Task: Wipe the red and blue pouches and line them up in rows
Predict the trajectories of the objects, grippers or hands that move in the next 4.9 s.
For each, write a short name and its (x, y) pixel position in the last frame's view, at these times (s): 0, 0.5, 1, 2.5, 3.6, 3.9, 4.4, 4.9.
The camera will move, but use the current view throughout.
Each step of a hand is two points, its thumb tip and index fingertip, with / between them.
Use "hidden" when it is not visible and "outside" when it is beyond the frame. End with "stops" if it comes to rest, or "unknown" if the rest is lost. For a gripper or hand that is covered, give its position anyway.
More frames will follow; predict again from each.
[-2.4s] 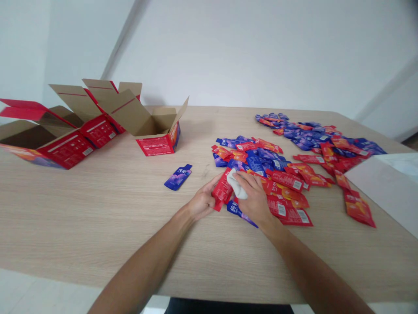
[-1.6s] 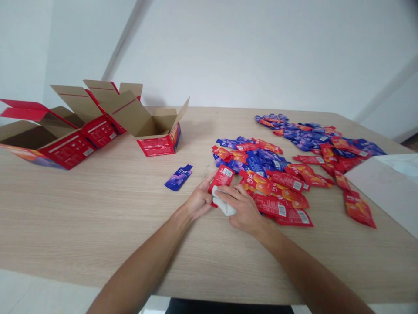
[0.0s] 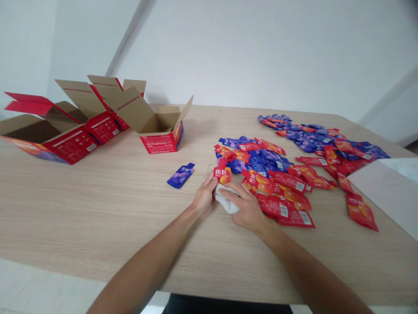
white wiping cloth: (226, 200) (227, 199) (227, 201) (240, 186) (230, 191) (224, 206) (227, 199) (236, 195)
red pouch: (223, 176) (226, 180) (225, 184) (194, 182) stops
blue pouch: hidden hidden hidden (221, 187) (224, 196) (222, 183) (221, 194) (218, 187)
left hand: (219, 176)/(222, 170) (221, 178)/(227, 180) (222, 179)/(226, 180) (223, 190)/(213, 186) (220, 176)/(231, 180) (217, 175)/(223, 176) (221, 179)/(226, 180) (216, 186)/(213, 181)
right hand: (236, 210)/(220, 190) (235, 207)/(220, 189) (236, 211)/(218, 194) (244, 194)/(236, 181) (238, 201)/(226, 183) (234, 215)/(215, 200) (237, 211)/(221, 192) (233, 198)/(231, 188)

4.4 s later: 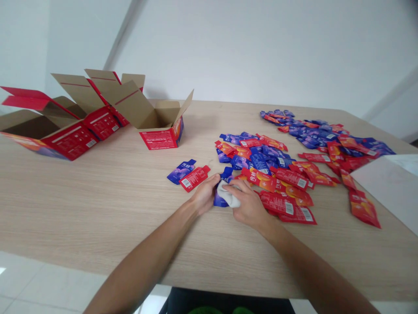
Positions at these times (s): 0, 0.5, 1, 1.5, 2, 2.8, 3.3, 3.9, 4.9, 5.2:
white wiping cloth: (228, 195) (237, 191) (226, 194) (241, 180) (229, 197) (229, 197) (234, 189) (229, 191) (225, 199) (225, 195)
blue pouch: (222, 190) (219, 183) (228, 175) (228, 189) (222, 170) (191, 167) (181, 177) stops
red pouch: hidden hidden hidden (270, 184) (270, 184) (232, 183) (221, 196) (224, 188) (219, 179) (218, 176)
left hand: (222, 175)/(227, 176) (217, 182)/(213, 177) (220, 173)/(225, 170) (226, 178)/(232, 174) (219, 175)/(223, 169) (202, 181)/(207, 173) (228, 193)/(219, 187) (220, 201)/(232, 177) (214, 170)/(221, 163) (212, 171)/(213, 160)
right hand: (238, 207)/(222, 188) (234, 195)/(232, 184) (232, 204)/(222, 187) (245, 193)/(237, 172) (237, 207)/(223, 189) (230, 203)/(223, 192) (237, 194)/(230, 181) (240, 203)/(223, 183) (238, 208)/(218, 190) (240, 205)/(221, 182)

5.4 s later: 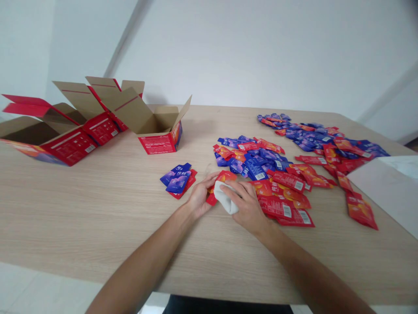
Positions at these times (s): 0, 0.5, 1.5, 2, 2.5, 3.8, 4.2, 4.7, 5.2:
white wiping cloth: (225, 197) (247, 187) (232, 191) (241, 186) (241, 195) (228, 194) (230, 192) (229, 198) (245, 186)
red pouch: (220, 184) (232, 182) (228, 191) (214, 168) (197, 174) (183, 187) stops
red pouch: (263, 188) (263, 188) (263, 188) (263, 188) (263, 186) (223, 189) (225, 198) (215, 183) (216, 176)
left hand: (218, 181)/(222, 172) (223, 189)/(235, 196) (229, 202)/(235, 178) (214, 172)/(214, 163) (209, 186)/(212, 180) (224, 195)/(228, 175) (225, 203)/(234, 178) (213, 187)/(209, 164) (220, 182)/(218, 176)
right hand: (236, 204)/(220, 187) (240, 185)/(240, 175) (240, 203)/(226, 184) (243, 191)/(240, 180) (241, 190)/(241, 187) (236, 202)/(223, 185) (239, 201)/(224, 184) (237, 208)/(221, 191) (245, 184)/(244, 175)

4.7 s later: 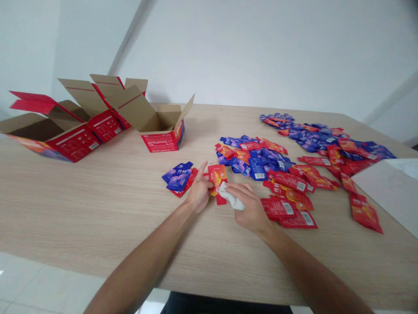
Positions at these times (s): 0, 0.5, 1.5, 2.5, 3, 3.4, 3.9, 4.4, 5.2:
white wiping cloth: (231, 197) (247, 185) (236, 189) (244, 187) (251, 182) (235, 192) (237, 189) (238, 193) (227, 203)
red pouch: (217, 181) (219, 175) (228, 190) (198, 187) stops
blue pouch: hidden hidden hidden (243, 167) (240, 167) (227, 183) (230, 196) (223, 180) (222, 183)
left hand: (215, 186)/(211, 163) (222, 181)/(220, 175) (229, 190)/(233, 179) (236, 178)/(243, 173) (235, 167)/(235, 170) (230, 186)/(232, 172) (225, 208)/(239, 177) (222, 184)/(223, 168) (219, 177)/(224, 174)
right hand: (238, 207)/(223, 190) (247, 183)/(247, 175) (240, 196)/(230, 182) (247, 192)/(239, 184) (252, 186)/(247, 175) (239, 199)/(229, 184) (243, 197)/(230, 181) (240, 198)/(231, 185) (234, 210)/(218, 195)

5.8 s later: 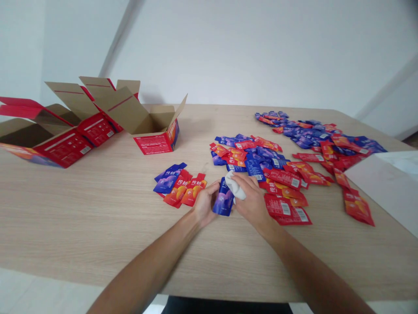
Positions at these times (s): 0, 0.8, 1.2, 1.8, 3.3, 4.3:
white wiping cloth: (235, 186) (244, 191) (232, 193) (241, 197) (239, 182) (232, 195)
blue pouch: (224, 197) (211, 180) (181, 189) (187, 187) stops
blue pouch: (236, 168) (236, 168) (233, 170) (225, 193) (229, 197) (219, 189)
left hand: (221, 183)/(228, 180) (216, 190)/(221, 185) (203, 187)/(206, 177) (230, 204)/(230, 192) (221, 181)/(233, 182) (220, 193)/(218, 174)
right hand: (237, 195)/(227, 179) (246, 183)/(244, 181) (230, 187)/(229, 185) (240, 187)/(239, 184) (242, 190)/(233, 175) (228, 195)/(225, 187)

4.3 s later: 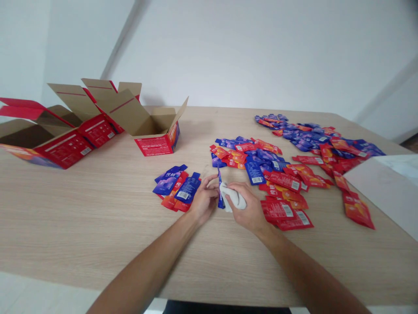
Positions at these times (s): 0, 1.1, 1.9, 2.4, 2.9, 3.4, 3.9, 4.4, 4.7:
blue pouch: (221, 191) (224, 181) (213, 176) (185, 187) (194, 181) stops
blue pouch: (218, 162) (218, 162) (218, 162) (218, 162) (218, 167) (220, 181) (223, 191) (219, 183) (215, 186)
left hand: (221, 195)/(218, 176) (219, 183)/(223, 175) (214, 187)/(219, 177) (207, 173)/(205, 175) (218, 172)/(215, 168) (222, 198)/(225, 173) (219, 212)/(232, 180) (217, 200)/(223, 175) (217, 185)/(211, 176)
right hand: (229, 197)/(226, 188) (234, 207)/(217, 192) (233, 204)/(220, 194) (235, 198)/(227, 190) (238, 195)/(229, 188) (234, 203)/(221, 190) (234, 203)/(220, 190) (233, 204)/(222, 191) (230, 201)/(225, 189)

